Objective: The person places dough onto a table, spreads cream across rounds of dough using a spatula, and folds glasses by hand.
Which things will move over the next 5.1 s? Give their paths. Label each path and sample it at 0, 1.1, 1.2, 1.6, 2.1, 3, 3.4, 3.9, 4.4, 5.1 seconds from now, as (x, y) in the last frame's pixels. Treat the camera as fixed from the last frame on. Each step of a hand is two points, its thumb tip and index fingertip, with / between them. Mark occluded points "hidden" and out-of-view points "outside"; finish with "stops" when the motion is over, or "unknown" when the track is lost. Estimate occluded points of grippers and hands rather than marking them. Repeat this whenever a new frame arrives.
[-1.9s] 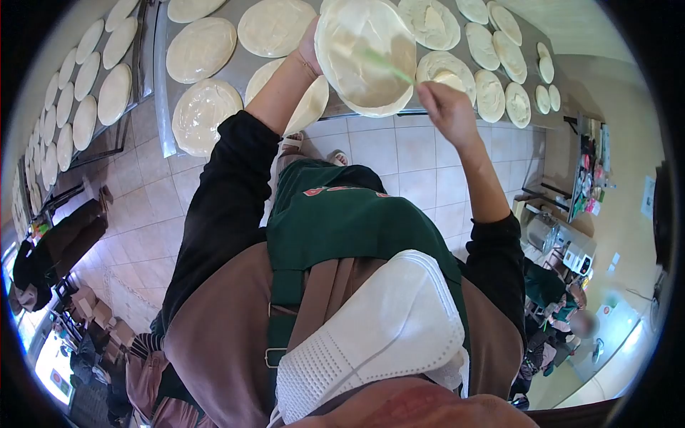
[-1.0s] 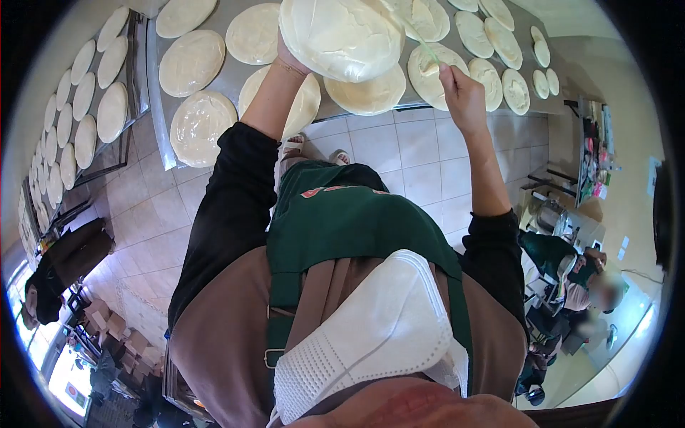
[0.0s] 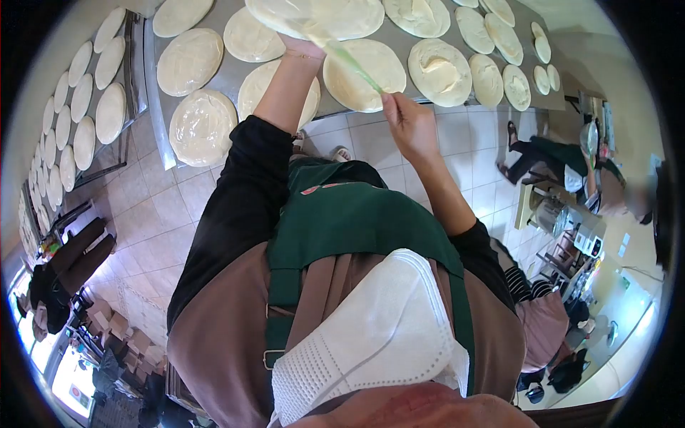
green spatula: (351, 64) (378, 69) (393, 50) (373, 72) (372, 59) (331, 70) (415, 18) (426, 43) (443, 55) (387, 11)
cream-covered dough round: hidden hidden hidden (298, 13) (309, 12) (345, 28) (356, 38) (359, 57) (338, 55) (286, 25)
right hand: (385, 96)/(391, 103) (397, 104)/(395, 110) (408, 96)/(401, 106) (398, 104)/(394, 111) (414, 91)/(418, 99) (389, 87)/(395, 91) (440, 58)/(436, 72) (453, 80)/(450, 90) (465, 71)/(471, 83) (405, 26)/(411, 36)

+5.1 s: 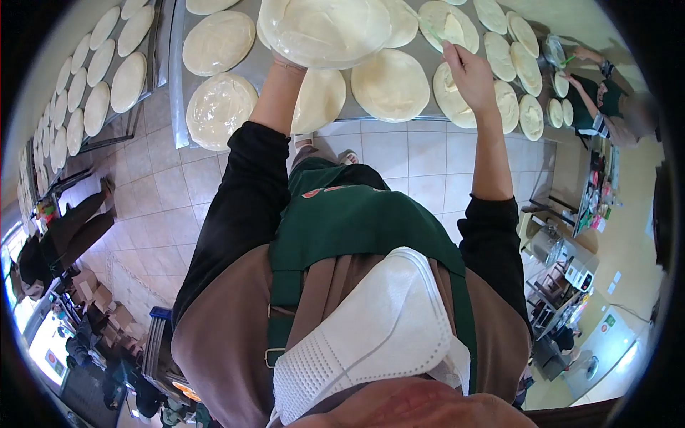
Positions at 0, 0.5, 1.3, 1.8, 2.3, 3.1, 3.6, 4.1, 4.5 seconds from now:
green spatula: (430, 29) (342, 46) (277, 21) (391, 10) (410, 29) (438, 65) (466, 96) (498, 76) (512, 86)
cream-covered dough round: (325, 24) (296, 2) outside outside stops
cream-covered dough round: hidden hidden outside outside outside outside outside outside (509, 78)
left hand: (276, 12)/outside outside outside outside outside outside outside outside (445, 34)/(479, 35)
right hand: (445, 46)/(448, 57) (379, 70)/(385, 81) (310, 40)/(320, 52) (396, 44)/(377, 58) (413, 60)/(394, 74) (436, 100)/(413, 111) (462, 131)/(437, 137) (496, 116)/(477, 123) (520, 119)/(516, 129)

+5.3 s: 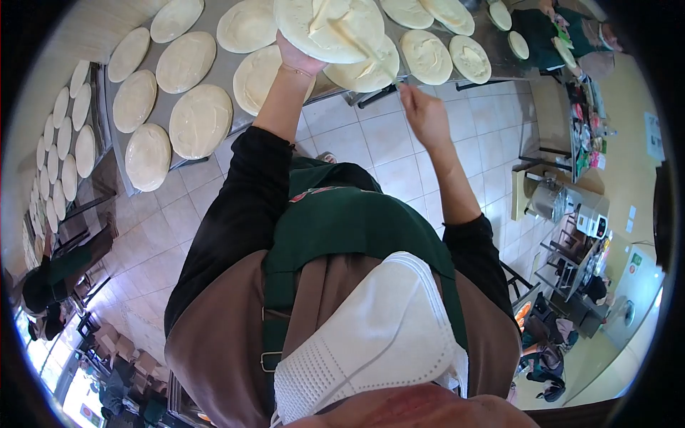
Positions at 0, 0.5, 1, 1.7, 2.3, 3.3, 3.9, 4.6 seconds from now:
green spatula: (375, 59) (382, 50) (385, 29) (350, 42) (341, 69) (334, 62) (312, 68) (327, 50)
cream-covered dough round: (329, 21) (330, 10) (331, 10) (333, 10) (324, 13) (276, 10) (274, 16) (304, 23)
left hand: (284, 10)/outside (288, 7)/outside (296, 3)/outside (296, 4)/outside (288, 10)/outside (244, 14)/outside (244, 22)/outside (270, 23)/(301, 5)
right hand: (400, 88)/(408, 97) (397, 78)/(400, 88) (399, 62)/(400, 72) (374, 68)/(378, 80) (361, 77)/(370, 88) (363, 96)/(372, 105) (349, 99)/(356, 109) (345, 72)/(352, 85)

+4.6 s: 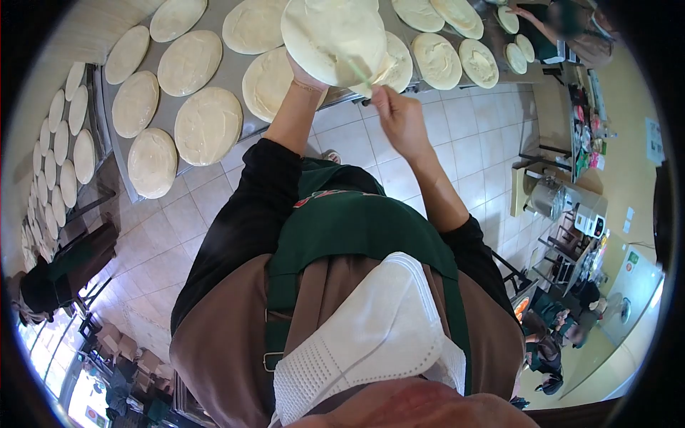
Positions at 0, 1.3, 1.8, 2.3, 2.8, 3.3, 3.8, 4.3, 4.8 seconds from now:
green spatula: (353, 64) (385, 49) (374, 52) (381, 49) (382, 40) (383, 59) (385, 59) (387, 63) (384, 83)
cream-covered dough round: (333, 36) (345, 32) (350, 30) (351, 32) (359, 38) (349, 39) (319, 23) (311, 17) (337, 8)
left hand: (289, 29)/(322, 10) (300, 19)/(334, 3) (313, 9)/outside (308, 12)/outside (311, 13)/(347, 3) (300, 7)/outside outside (267, 13)/outside outside
right hand: (372, 91)/(377, 102) (405, 84)/(406, 95) (392, 79)/(395, 93) (397, 80)/(401, 95) (401, 76)/(408, 89) (405, 95)/(410, 102) (404, 104)/(408, 115) (410, 104)/(406, 122) (402, 113)/(390, 140)

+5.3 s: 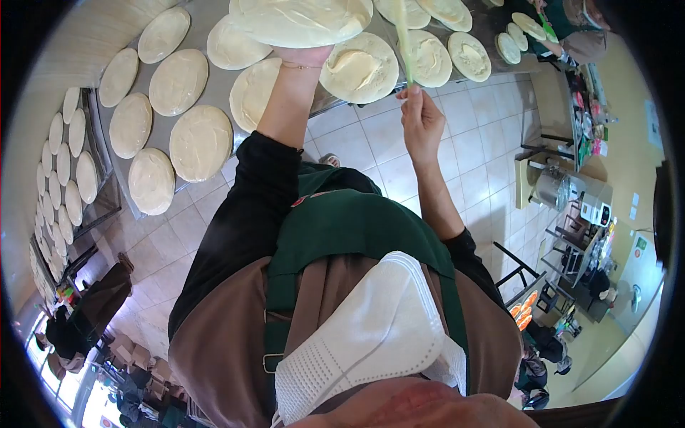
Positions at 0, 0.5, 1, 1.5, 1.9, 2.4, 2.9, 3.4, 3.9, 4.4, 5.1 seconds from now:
green spatula: (405, 45) (339, 74) (335, 77) (329, 84) (395, 11) (318, 35) (366, 18) (379, 46) (365, 34) (364, 57) (324, 78)
cream-covered dough round: (301, 14) (288, 13) (292, 21) (295, 13) (316, 20) (336, 33) (346, 44) (344, 45) (345, 51) (331, 37) (320, 37)
left hand: (256, 10)/outside (247, 14)/outside (250, 18)/outside (246, 23)/outside (265, 24)/outside (279, 29)/(318, 9) (290, 31)/(329, 17) (290, 28)/(330, 12) (301, 26)/(339, 20) (279, 25)/(316, 4) (282, 24)/(314, 11)
right hand: (414, 89)/(397, 99) (382, 113)/(387, 118) (375, 114)/(380, 121) (373, 116)/(370, 124) (415, 54)/(404, 73) (374, 56)/(382, 69) (402, 47)/(406, 60) (400, 78)/(400, 83) (391, 71)/(400, 83) (390, 92)/(391, 102) (371, 114)/(377, 116)

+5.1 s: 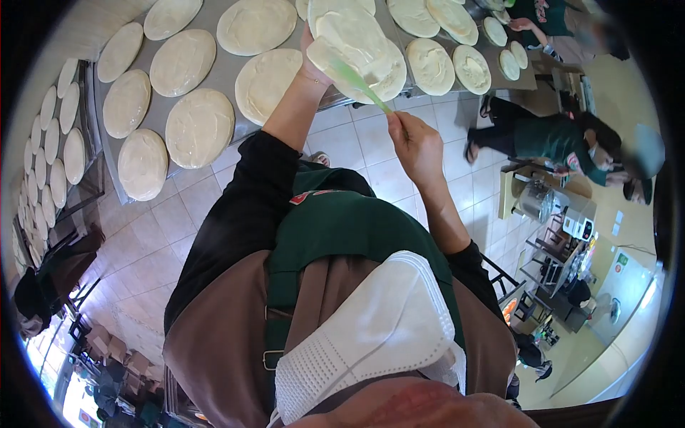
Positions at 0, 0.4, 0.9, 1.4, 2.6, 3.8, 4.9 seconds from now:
green spatula: (349, 75) (403, 42) (378, 91) (370, 97) (370, 76) (339, 34) (374, 11)
cream-covered dough round: (347, 34) (366, 60) (360, 64) (355, 54) (327, 19) (335, 34) (326, 21)
left hand: (310, 15)/(347, 7) (330, 17)/(367, 22) (335, 23)/(366, 30) (313, 18)/(347, 18) (279, 9)/outside (296, 17)/(331, 9) (280, 18)/(313, 0)
right hand: (392, 116)/(395, 118) (429, 77)/(430, 84) (430, 109)/(435, 107) (419, 112)/(424, 108) (395, 117)/(397, 126) (388, 54)/(398, 60) (393, 47)/(387, 61)

